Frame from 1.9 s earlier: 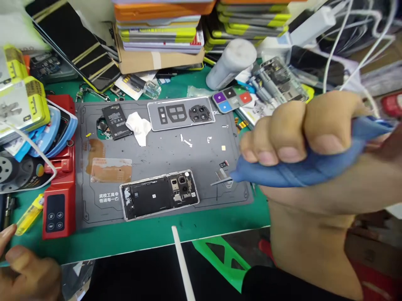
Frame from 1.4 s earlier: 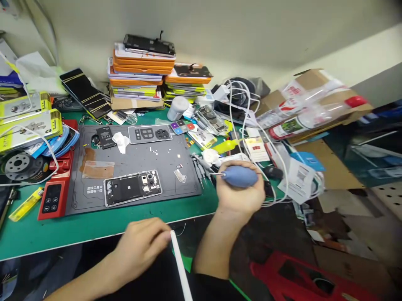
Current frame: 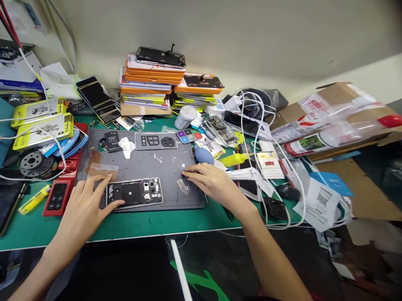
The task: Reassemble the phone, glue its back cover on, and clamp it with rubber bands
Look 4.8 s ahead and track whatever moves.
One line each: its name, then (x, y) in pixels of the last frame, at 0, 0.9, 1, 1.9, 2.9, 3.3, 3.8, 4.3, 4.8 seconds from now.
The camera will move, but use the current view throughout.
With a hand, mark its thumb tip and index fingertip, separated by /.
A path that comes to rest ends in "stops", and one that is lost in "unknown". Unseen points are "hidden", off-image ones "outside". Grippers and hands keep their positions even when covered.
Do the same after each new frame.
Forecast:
black SIM tray: (183, 176) (206, 169) (212, 170) (210, 187) (166, 210) (156, 212) (153, 204) (146, 208) (135, 208)
small white SIM card: (183, 166) (183, 166) (185, 164) (210, 188) (162, 216) (156, 209) (149, 202) (141, 208) hidden
left hand: (121, 200)/(113, 175) (176, 163)/(174, 160) (182, 163)/(181, 161) (217, 188)/(208, 189) (170, 228)/(165, 206) (157, 221)/(155, 208) (146, 208)/(146, 200) (141, 214)/(141, 204) (128, 208)/(135, 199)
right hand: (190, 178)/(180, 174) (212, 168)/(207, 171) (217, 171)/(212, 174) (212, 194)/(208, 190) (163, 215)/(153, 228) (162, 211)/(162, 218) (160, 204)/(160, 205) (152, 207)/(150, 201) (140, 208)/(138, 200)

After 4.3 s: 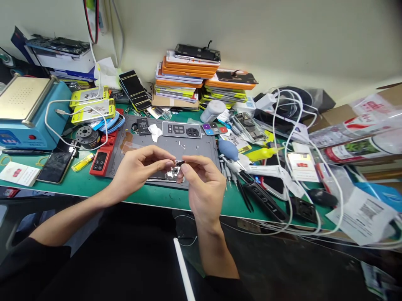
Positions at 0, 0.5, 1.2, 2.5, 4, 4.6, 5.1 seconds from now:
black SIM tray: (180, 163) (170, 162) (166, 165) (161, 165) (163, 163) (160, 160) (158, 161)
small white SIM card: (175, 162) hidden hidden (158, 164) hidden hidden (155, 159)
left hand: (176, 165)/(174, 162) (164, 163)/(169, 158) (163, 166)/(160, 166) (159, 167)/(159, 165) (153, 155)/(157, 151) (157, 163)/(157, 160) (154, 162)/(155, 160)
right hand: (183, 166)/(182, 160) (173, 165)/(172, 160) (166, 167)/(167, 164) (163, 170)/(163, 166) (166, 163)/(166, 161) (163, 161)/(164, 157) (161, 165)/(161, 161)

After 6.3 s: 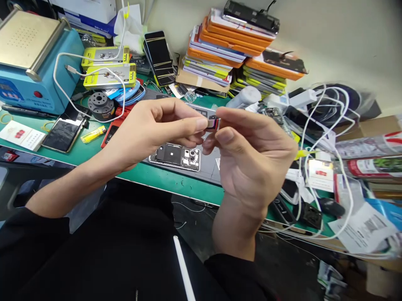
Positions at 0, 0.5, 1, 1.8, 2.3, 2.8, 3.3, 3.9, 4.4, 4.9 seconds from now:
phone body with exposed internals: (175, 156) (175, 156) (175, 156) (175, 156) (178, 153) (178, 153) (204, 103) (197, 96) (199, 104) (193, 107)
black SIM tray: (212, 123) (210, 126) (195, 127) (231, 126) (242, 161) (246, 165) (248, 162) (242, 124) (243, 116) (239, 124)
left hand: (230, 120)/(200, 132) (222, 124)/(200, 137) (193, 132)/(190, 135) (164, 159)/(155, 137) (163, 159)/(164, 142) (174, 153)/(167, 149) (196, 110)/(192, 109) (185, 99)/(200, 95) (198, 107)/(200, 103) (188, 110)/(189, 108)
right hand: (217, 131)/(225, 114) (208, 138)/(209, 113) (197, 132)/(200, 126) (232, 126)/(236, 123) (242, 164)/(246, 162) (249, 166)/(248, 166) (260, 160)/(255, 159) (249, 128)/(245, 125) (250, 120)/(249, 112) (232, 133)/(258, 123)

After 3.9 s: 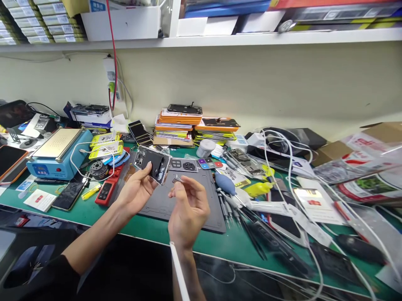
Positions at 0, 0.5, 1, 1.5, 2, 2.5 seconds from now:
phone body with exposed internals: (151, 165) (153, 169) stops
black SIM tray: (177, 180) (178, 174) (176, 180) (172, 184) (169, 186) hidden
left hand: (150, 164)/(155, 163) (156, 169)/(158, 166) (153, 170)/(154, 169) (156, 171)/(158, 170) stops
right hand: (179, 182)/(181, 180) (181, 176)/(184, 171) (178, 185)/(181, 179) (176, 193)/(166, 193) (175, 191)/(163, 196) (172, 187)/(176, 174)

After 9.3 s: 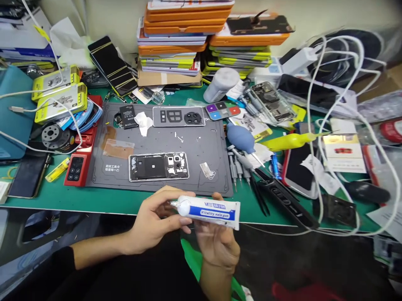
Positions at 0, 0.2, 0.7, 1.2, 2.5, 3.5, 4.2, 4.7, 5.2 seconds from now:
phone body with exposed internals: (159, 166) (159, 166) (159, 166) (159, 166) (163, 172) (136, 193) stops
white and blue glue tube: (209, 211) (208, 208) (204, 205) (197, 199) (255, 197) (209, 174) (207, 177) (207, 185) (200, 192)
left hand: (194, 226)/(195, 198) (188, 224)/(192, 193) (137, 192)/(149, 170) (143, 190)/(150, 174) (155, 183)/(154, 165) (141, 198)/(144, 182) stops
right hand: (225, 232)/(213, 195) (223, 213)/(215, 200) (193, 203)/(205, 196) (188, 194)/(202, 186) (265, 208)/(261, 186) (206, 178)/(210, 160) (201, 180)/(207, 162) (199, 187)/(208, 168) (186, 191)/(199, 179)

